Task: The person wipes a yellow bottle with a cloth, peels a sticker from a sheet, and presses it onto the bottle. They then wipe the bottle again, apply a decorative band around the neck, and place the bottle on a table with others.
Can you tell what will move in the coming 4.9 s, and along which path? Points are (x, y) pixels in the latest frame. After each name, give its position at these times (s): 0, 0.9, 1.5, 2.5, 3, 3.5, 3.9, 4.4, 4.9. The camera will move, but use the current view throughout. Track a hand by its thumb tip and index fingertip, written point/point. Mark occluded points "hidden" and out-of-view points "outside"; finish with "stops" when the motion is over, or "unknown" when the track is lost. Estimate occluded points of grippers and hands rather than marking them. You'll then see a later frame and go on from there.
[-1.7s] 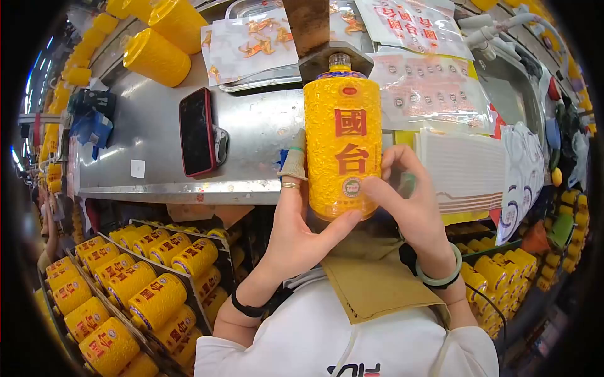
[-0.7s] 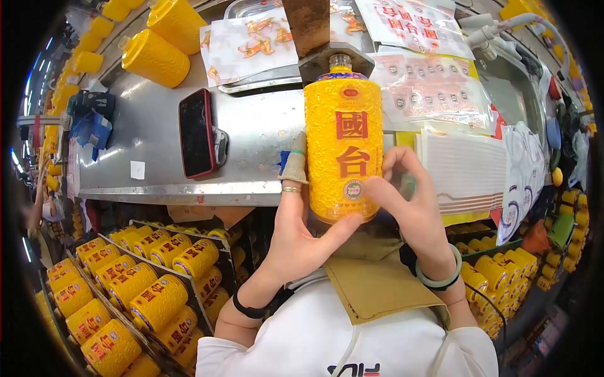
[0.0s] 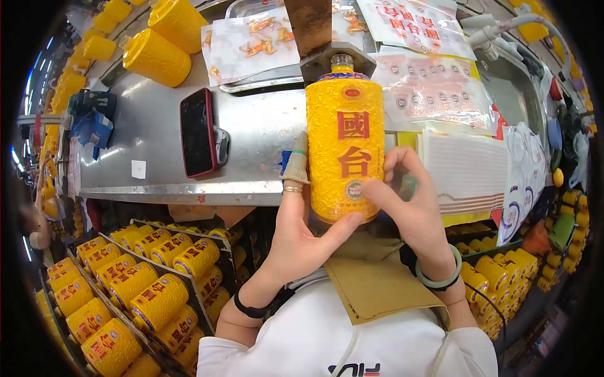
green and black scraper: (407, 187) (425, 149) (420, 162) (389, 237) (407, 208) (374, 190) (329, 262) (370, 210) (373, 234)
left hand: (358, 216)/(314, 140) (361, 214)/(315, 140) (363, 212)/(319, 141) (344, 212)/(317, 156) (340, 210)/(309, 155) (346, 212)/(302, 152) (350, 209)/(301, 151) (335, 209)/(301, 157) (335, 210)/(298, 155)
right hand: (359, 187)/(382, 173) (430, 156)/(433, 123) (430, 154)/(425, 128) (389, 225)/(393, 206) (415, 198)/(416, 181) (378, 232)/(368, 218) (360, 271)/(342, 263) (378, 248)/(366, 245) (375, 233)/(392, 218)

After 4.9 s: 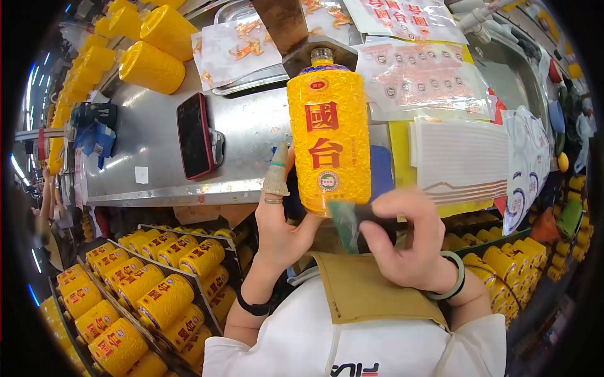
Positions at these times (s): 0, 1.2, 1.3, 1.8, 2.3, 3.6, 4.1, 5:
green and black scraper: (357, 224) (371, 231) (363, 230) (401, 188) (363, 147) hidden (327, 43) (407, 104)
left hand: (326, 203)/(285, 150) (336, 202)/(296, 147) (336, 201)/(294, 147) (312, 202)/(285, 147) (312, 200)/(295, 151) (325, 197)/(287, 139) (335, 204)/(281, 142) (345, 198)/(314, 123)
right hand: (360, 224)/(375, 207) (373, 219)/(378, 204) (366, 220)/(370, 204) (407, 181)/(407, 166) (368, 151)/(354, 120) (335, 190)/(312, 173) (343, 69)/(332, 39) (414, 91)/(413, 68)

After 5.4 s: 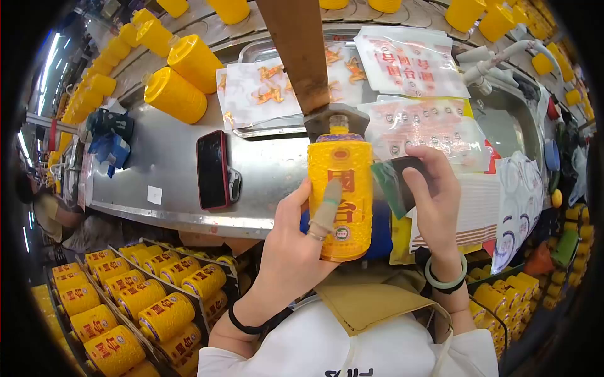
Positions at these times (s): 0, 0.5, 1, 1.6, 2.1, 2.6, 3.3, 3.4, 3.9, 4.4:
green and black scraper: (397, 184) (400, 161) (342, 187) (361, 200) (358, 203) (439, 187) (455, 170) (455, 174) (492, 171) (338, 78)
left hand: (345, 243)/(337, 187) (349, 244)/(339, 170) (352, 244)/(306, 186) (349, 247)/(306, 189) (349, 237)/(306, 185) (353, 242)/(296, 195) (356, 247)/(315, 190) (355, 248)/(314, 189) (352, 247)/(315, 190) (345, 244)/(317, 188)
right hand: (406, 173)/(407, 151) (407, 154)/(406, 130) (351, 220)/(325, 218) (379, 217)/(371, 215) (374, 230)/(359, 228) (450, 188)/(461, 161) (453, 170)/(448, 156) (457, 171)/(452, 161) (487, 167)/(482, 156) (336, 85)/(338, 74)

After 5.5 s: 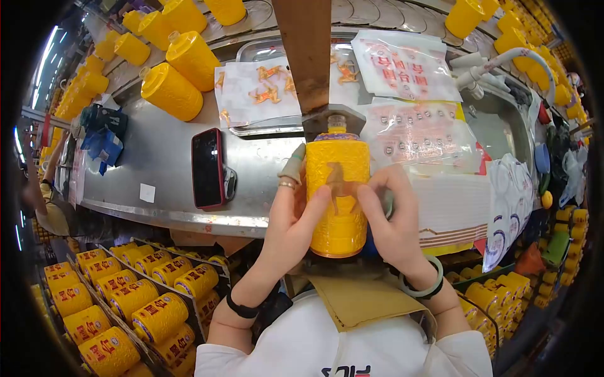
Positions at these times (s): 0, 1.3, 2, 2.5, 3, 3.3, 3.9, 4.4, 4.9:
green and black scraper: (387, 203) (390, 186) stops
left hand: (328, 191)/(308, 148) (325, 183)/(308, 142) (306, 178)/(300, 143) (328, 207)/(306, 154) (335, 210)/(304, 156) (337, 208)/(309, 153) (336, 208)/(308, 153) (337, 209)/(310, 156) (337, 194)/(305, 146)
right hand: (362, 191)/(368, 190) (355, 186)/(369, 173) (361, 182)/(372, 173) (361, 181)/(370, 172) (362, 183)/(369, 173) (362, 181)/(370, 174) (353, 186)/(371, 175) stops

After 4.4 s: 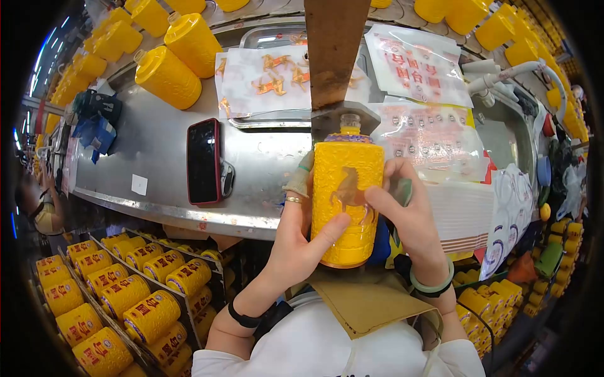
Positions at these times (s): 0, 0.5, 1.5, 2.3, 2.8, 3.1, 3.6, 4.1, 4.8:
green and black scraper: (403, 191) (403, 192) (391, 200) (399, 128) (408, 192) (404, 193) (380, 203) (356, 199) (351, 232)
horse sticker: (353, 195) (352, 194) (354, 194) (357, 198) (348, 199) (336, 195) (335, 192) (343, 193) (355, 194)
left hand: (348, 219)/(320, 157) (349, 202)/(315, 145) (352, 205)/(318, 145) (369, 269)/(307, 161) (365, 261)/(335, 182) (361, 260)/(365, 196) (351, 244)/(320, 179) (353, 253)/(318, 189) (351, 251)/(313, 184)
right hand: (363, 193)/(382, 183) (363, 194)/(383, 181) (388, 185)/(392, 165) (400, 142)/(395, 110) (415, 183)/(417, 167) (412, 181)/(412, 168) (394, 202)/(382, 171) (365, 207)/(364, 185) (365, 251)/(354, 259)

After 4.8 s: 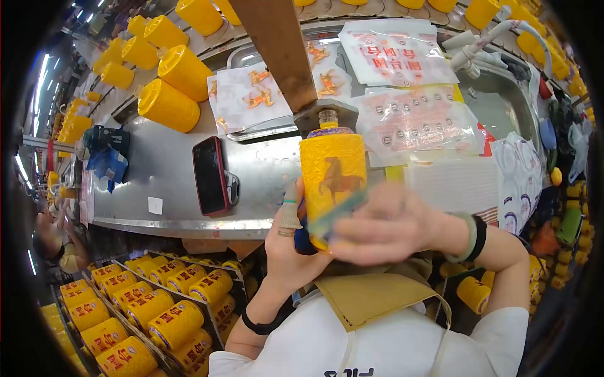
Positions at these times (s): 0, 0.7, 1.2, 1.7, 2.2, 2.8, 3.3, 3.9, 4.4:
green and black scraper: (337, 216) (326, 266) (446, 165) (462, 144) (474, 127) (385, 231) (401, 227) (388, 218) (388, 220)
horse sticker: (340, 182) (328, 186) (322, 186) (329, 187) (332, 184) (333, 182) (330, 186) (332, 183) (335, 182)
small red text sticker: hidden hidden hidden hidden hidden (346, 215) (337, 231) (338, 222) (340, 223)
left hand: (346, 237)/(299, 178) (348, 245)/(310, 176) (351, 235)/(341, 181) (344, 229)/(307, 178) (351, 237)/(308, 179) (321, 221)/(288, 173) (325, 238)/(314, 188) (322, 215)/(291, 156) (326, 227)/(304, 176)
right hand: (353, 233)/(341, 241) (354, 256)/(342, 251) (422, 168)/(426, 147) (472, 97)/(478, 90) (452, 125)/(458, 121) (348, 230)/(356, 216) (370, 214)/(369, 206) (351, 220)/(368, 174) (348, 223)/(364, 174)

